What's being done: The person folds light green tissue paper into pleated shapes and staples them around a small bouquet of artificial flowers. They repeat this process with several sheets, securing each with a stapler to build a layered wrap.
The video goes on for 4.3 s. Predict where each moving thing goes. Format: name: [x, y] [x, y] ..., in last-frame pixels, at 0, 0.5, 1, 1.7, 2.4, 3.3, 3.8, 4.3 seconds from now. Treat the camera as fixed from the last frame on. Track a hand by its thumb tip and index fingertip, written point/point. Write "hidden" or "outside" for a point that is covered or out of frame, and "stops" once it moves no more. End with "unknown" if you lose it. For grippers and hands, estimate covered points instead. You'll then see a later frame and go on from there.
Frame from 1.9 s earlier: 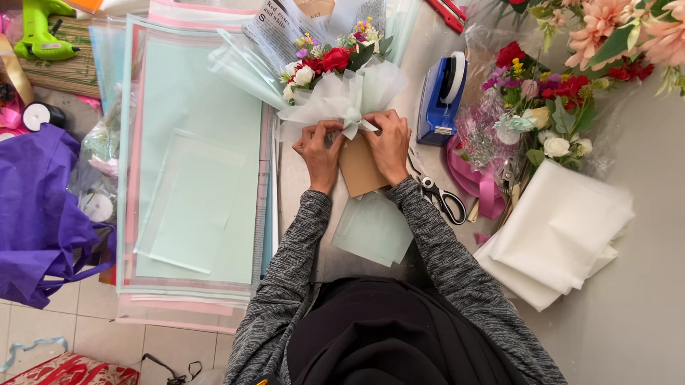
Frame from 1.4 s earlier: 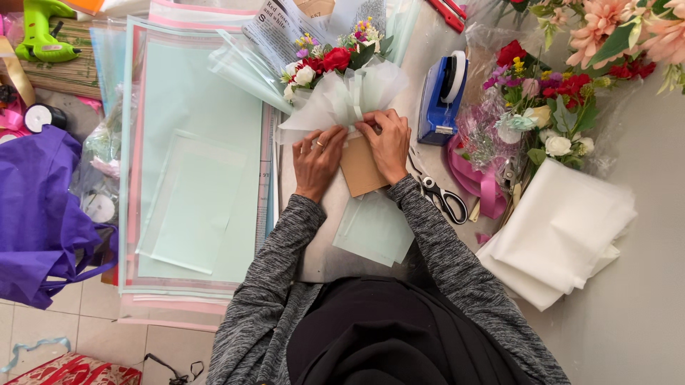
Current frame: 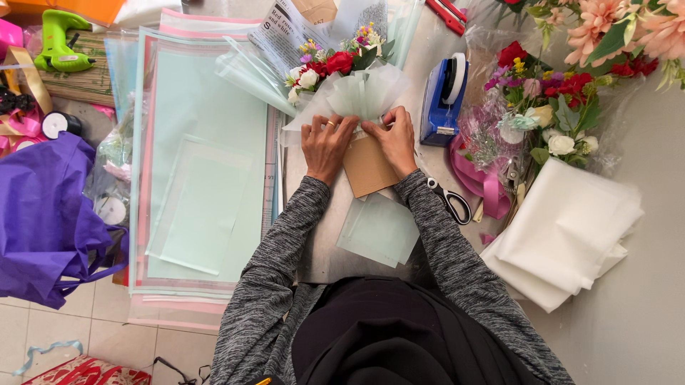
right hand: [360, 122]/[387, 120] [379, 117]/[403, 117] [445, 126]/[450, 122] [444, 140]/[444, 144] [380, 134]/[375, 100] [364, 123]/[369, 104] [357, 145]/[367, 130] [369, 133]/[379, 122]

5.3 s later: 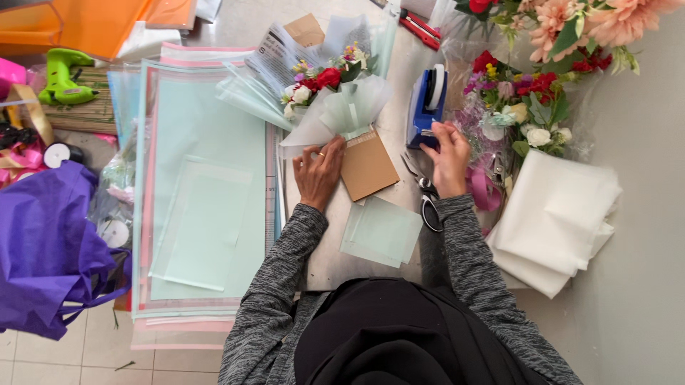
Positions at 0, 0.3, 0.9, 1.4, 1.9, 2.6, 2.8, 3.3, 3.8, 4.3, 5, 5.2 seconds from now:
light green wrapping paper sheet: [376, 236] [376, 236] [376, 236] [376, 236] [376, 236] [376, 236] [376, 236] [376, 236] [376, 236] [376, 236] [376, 236] [385, 250]
left hand: [341, 149]/[343, 139] [339, 148]/[344, 140] [338, 152]/[345, 141] [335, 154]/[342, 143] [334, 154]/[342, 142] [334, 154]/[343, 143] [335, 155]/[343, 143] [333, 160]/[332, 150] [332, 162]/[328, 152] [363, 219]/[347, 219] [371, 234]/[358, 226] [374, 233]/[355, 208]
right hand: [437, 124]/[436, 125] [426, 144]/[429, 145] [374, 157]/[368, 147] [346, 135]/[343, 124] [347, 129]/[342, 121] [351, 143]/[352, 139] [347, 146]/[350, 138] [346, 145]/[341, 140] [358, 148]/[335, 143] [392, 173]/[387, 173] [403, 232]/[415, 216] [401, 228]/[404, 224]

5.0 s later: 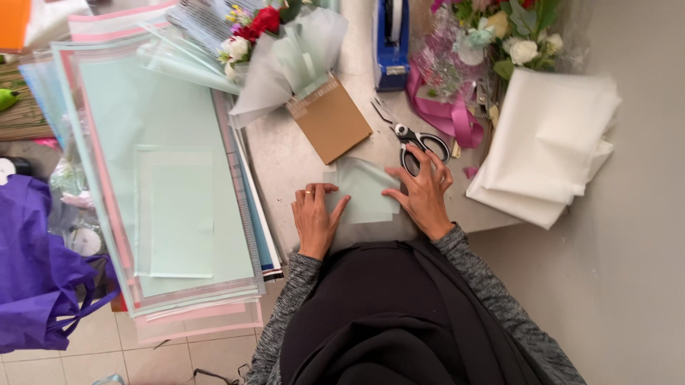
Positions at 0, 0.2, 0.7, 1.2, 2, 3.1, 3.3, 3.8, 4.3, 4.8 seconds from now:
light green wrapping paper sheet: [367, 187] [367, 190] [384, 152] [359, 168] [337, 164] [350, 184] [351, 190] [339, 175] stops
light green wrapping paper sheet: [362, 199] [366, 212] [349, 208] [350, 223] stops
left hand: [349, 198]/[334, 192] [349, 198]/[324, 176] [338, 202]/[324, 185] [332, 181]/[329, 180] [343, 180]/[336, 179] [345, 203]/[336, 204] [345, 207]/[338, 206] [334, 198]/[299, 181] [332, 190]/[311, 182] [338, 191]/[322, 183]
right hand: [382, 190]/[393, 171] [377, 188]/[380, 183] [406, 157]/[415, 143] [378, 162]/[383, 160] [345, 178]/[348, 174] [353, 202]/[358, 196] [349, 206]/[354, 201] [345, 202]/[346, 195] [344, 195]/[347, 191] [341, 187]/[341, 183]

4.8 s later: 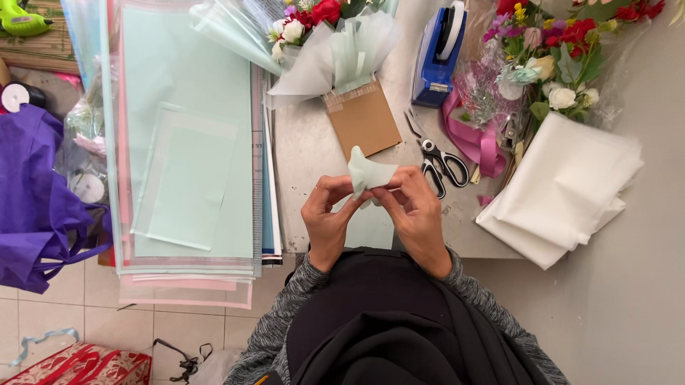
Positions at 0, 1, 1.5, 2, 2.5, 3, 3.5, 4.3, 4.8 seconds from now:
light green wrapping paper sheet: [368, 173] [403, 133] [397, 139] [409, 138] [396, 136] [397, 144] [390, 147] [382, 142] [387, 138]
left hand: [369, 190]/[355, 179] [382, 176]/[367, 151] [383, 178]/[374, 166] [393, 180]/[384, 167] [387, 176]/[379, 163] [390, 180]/[379, 167] [392, 181]/[380, 174] [384, 191]/[374, 181] [385, 181]/[377, 142]
right hand: [376, 187]/[376, 183] [383, 168]/[381, 165] [380, 173]/[407, 149] [387, 170]/[418, 152] [389, 172]/[393, 171] [389, 179]/[396, 164] [394, 177]/[396, 176] [386, 176]/[394, 187] [386, 171]/[396, 180]

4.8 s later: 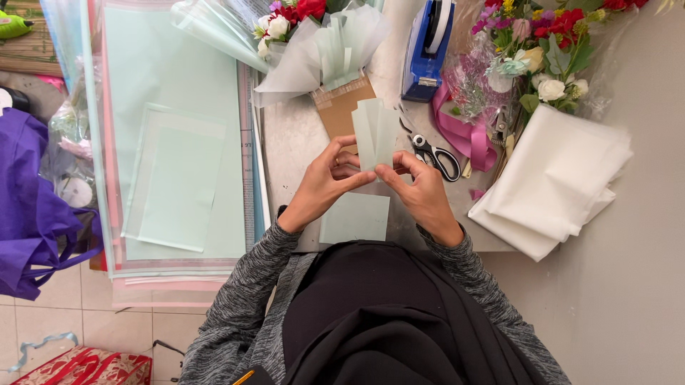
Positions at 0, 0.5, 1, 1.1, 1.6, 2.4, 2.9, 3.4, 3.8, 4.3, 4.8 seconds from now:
light green wrapping paper sheet: [375, 134] [375, 134] [353, 134] [338, 130] [310, 115] [302, 95] [307, 99] [329, 111] [329, 117] [337, 106] [339, 104]
left hand: [374, 178]/[365, 138] [377, 182]/[365, 132] [365, 170]/[354, 140] [348, 166]/[338, 147] [338, 143]/[322, 124] [338, 117]/[330, 107] [354, 110]/[340, 94] [377, 113]/[371, 101] [372, 117]/[371, 104] [375, 132]/[357, 106] [354, 143]/[345, 128]
right hand: [374, 167]/[386, 176] [376, 165]/[381, 174] [393, 149]/[393, 131] [427, 98]/[432, 91] [427, 72]/[429, 71] [427, 90]/[433, 93] [395, 125]/[392, 127] [380, 120]/[375, 120] [377, 118]/[379, 119] [378, 141]/[408, 92] [355, 138]/[359, 116]

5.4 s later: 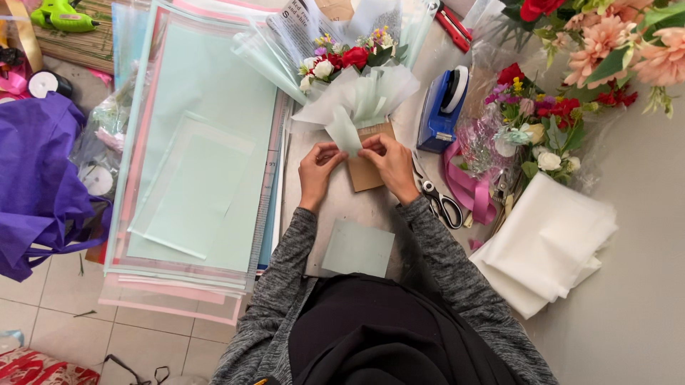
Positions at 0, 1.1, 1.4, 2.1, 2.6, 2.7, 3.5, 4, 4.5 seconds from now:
light green wrapping paper sheet: [344, 132] [336, 104] [333, 105] [343, 98] [347, 92] stops
left hand: [346, 154]/[337, 144] [342, 131]/[344, 128] [345, 129]/[340, 124] [350, 124]/[349, 121] [355, 122]/[353, 112] [354, 126]/[353, 116] [356, 123]/[356, 113] stops
right hand: [359, 152]/[362, 145] [351, 126]/[360, 124] [352, 125]/[366, 124] [357, 128]/[361, 127] [360, 130]/[361, 125] [361, 135]/[358, 126] [448, 129]/[460, 120] [446, 130]/[446, 131] [457, 131]/[450, 131]

